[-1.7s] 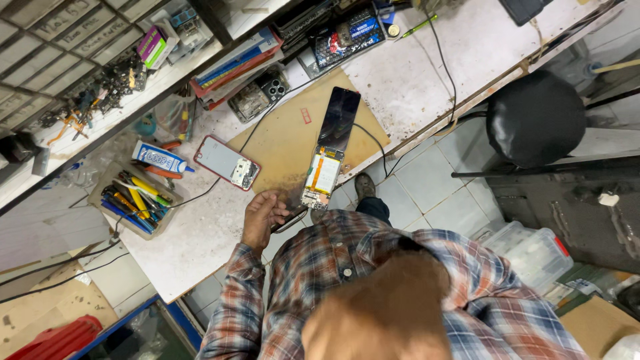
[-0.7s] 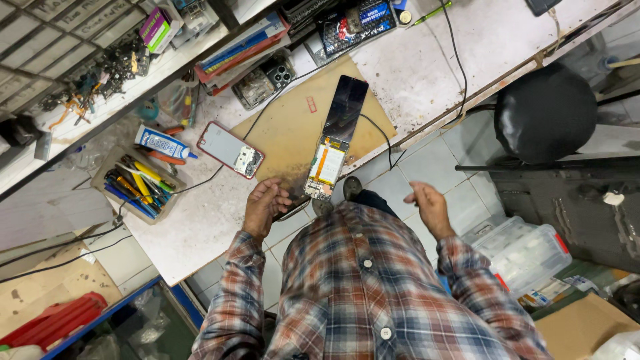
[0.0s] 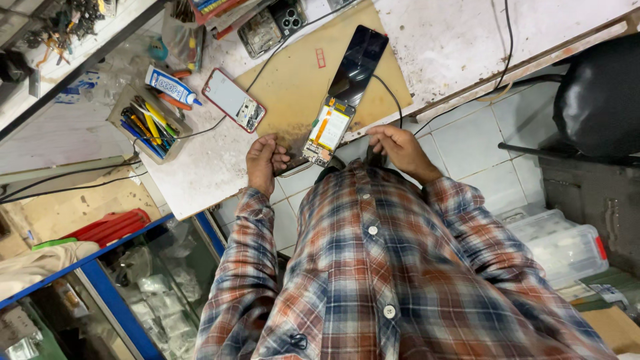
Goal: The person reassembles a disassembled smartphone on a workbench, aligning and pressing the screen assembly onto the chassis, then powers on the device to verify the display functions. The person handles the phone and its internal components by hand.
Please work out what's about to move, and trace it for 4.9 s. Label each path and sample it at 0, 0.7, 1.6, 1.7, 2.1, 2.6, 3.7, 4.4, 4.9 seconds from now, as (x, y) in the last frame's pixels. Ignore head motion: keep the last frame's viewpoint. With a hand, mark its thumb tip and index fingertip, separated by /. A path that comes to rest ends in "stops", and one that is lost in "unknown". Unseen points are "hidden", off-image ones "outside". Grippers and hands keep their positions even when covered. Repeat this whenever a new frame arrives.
open phone chassis with exposed battery: (329, 132) (331, 124) (342, 128) (342, 128) (342, 128) (342, 128) (330, 124) stops
left hand: (270, 140)/(275, 137) (332, 160)/(307, 124) (293, 117)/(303, 121) (295, 118)/(304, 121) (293, 118)/(302, 121) (289, 123)/(297, 124) (327, 164)/(313, 130) (325, 163)/(316, 134) (325, 166)/(317, 135)
right hand: (378, 137)/(368, 133) (359, 143)/(354, 139) (366, 105)/(368, 80) (373, 93)/(379, 65) (384, 65)/(392, 36) (366, 141)/(364, 141) (340, 147)/(334, 145) stops

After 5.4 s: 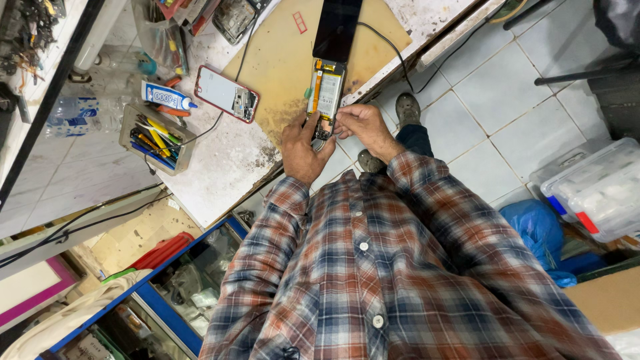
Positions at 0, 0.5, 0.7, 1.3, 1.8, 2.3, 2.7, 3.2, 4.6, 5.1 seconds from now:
open phone chassis with exposed battery: (325, 99) (327, 98) (327, 98) (325, 96) (326, 94) (333, 96) (342, 101) (345, 91) (342, 101) (342, 101)
left hand: (332, 140)/(315, 112) (332, 140)/(315, 112) (332, 139)/(315, 111) (332, 136)/(316, 108) (334, 134)/(316, 105) (342, 130)/(317, 97) (349, 133)/(319, 99) (339, 118)/(315, 93) (307, 108)/(309, 89) (308, 102)/(310, 86)
right hand: (339, 116)/(333, 116) (340, 115)/(335, 115) (340, 115)/(334, 115) (344, 112)/(339, 114) (349, 111)/(345, 113) (367, 69)/(364, 59) (365, 68)/(362, 43) (369, 38)/outside (375, 69)/(378, 63) (372, 48)/(378, 22)

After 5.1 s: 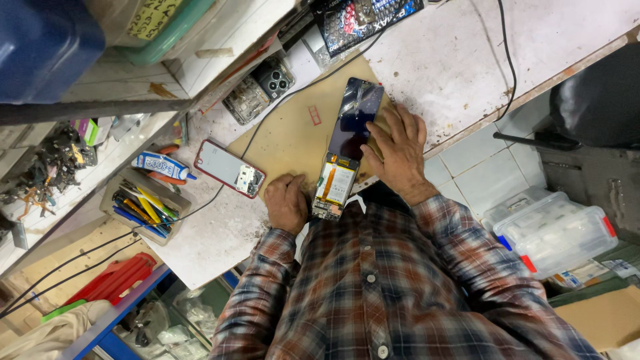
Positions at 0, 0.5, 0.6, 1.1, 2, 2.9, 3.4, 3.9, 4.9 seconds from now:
right hand: (364, 149)/(371, 126) (365, 146)/(373, 128) (358, 164)/(364, 153) (357, 183)/(358, 174) (370, 157)/(369, 141) (362, 123)/(377, 84) (349, 134)/(370, 89) (350, 127)/(369, 86) (353, 141)/(355, 116)

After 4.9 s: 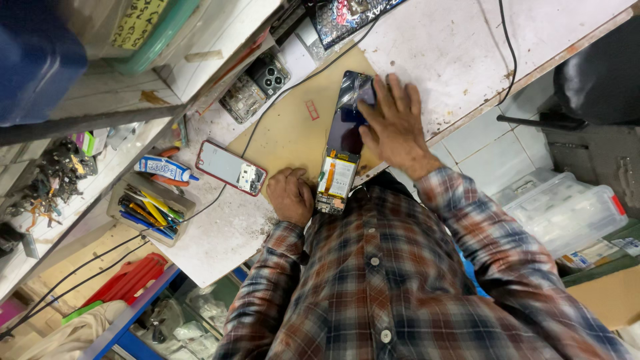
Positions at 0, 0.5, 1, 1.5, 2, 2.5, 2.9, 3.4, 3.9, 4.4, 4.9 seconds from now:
right hand: (361, 131)/(362, 105) (372, 127)/(371, 106) (366, 125)/(372, 96) (359, 187)/(355, 165) (349, 151)/(350, 124) (369, 154)/(369, 132) (358, 153)/(360, 129) (366, 151)/(372, 133) (347, 149)/(349, 127) (348, 157)/(352, 130) (353, 162)/(374, 135)

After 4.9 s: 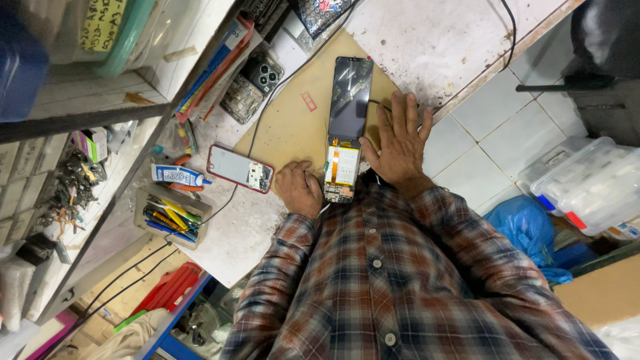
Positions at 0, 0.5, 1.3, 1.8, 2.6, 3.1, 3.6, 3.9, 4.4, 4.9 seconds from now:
black phone display panel: (350, 98) (350, 98) (350, 98) (350, 98) (348, 94) (350, 99) (353, 108) (350, 112) (350, 109) (350, 99)
left hand: (307, 172)/(308, 161) (310, 173)/(313, 161) (311, 172)/(315, 161) (313, 171)/(316, 160) (328, 129)/(323, 109) (329, 132)/(330, 117) (328, 137)/(332, 121) (327, 140)/(332, 123) (328, 140)/(333, 123) (327, 128)/(334, 113)
right hand: (361, 139)/(380, 108) (354, 138)/(370, 108) (333, 131)/(341, 102) (361, 135)/(377, 108) (366, 125)/(370, 107) (365, 121)/(361, 114) (368, 131)/(366, 124) (365, 133)/(363, 125) (336, 128)/(358, 100) (364, 115)/(360, 88)

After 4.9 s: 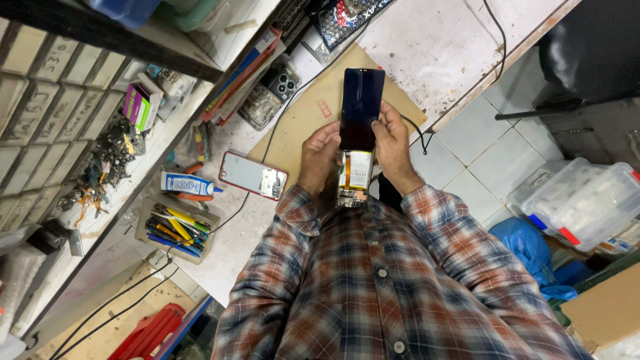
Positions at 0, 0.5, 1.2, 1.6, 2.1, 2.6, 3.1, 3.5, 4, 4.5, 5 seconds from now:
left hand: (339, 136)/(345, 123) (336, 135)/(341, 125) (334, 144)/(336, 122) (334, 143)/(338, 122) (319, 167)/(322, 150) (323, 172)/(324, 153) stops
right hand: (374, 122)/(370, 98) (372, 117)/(377, 98) (373, 138)/(375, 120) (373, 137)/(378, 116) (367, 146)/(367, 130) (367, 109)/(373, 78) (372, 150)/(374, 142) (371, 110)/(375, 79) (369, 165)/(368, 150) (365, 130)/(366, 106) (376, 122)/(374, 109)

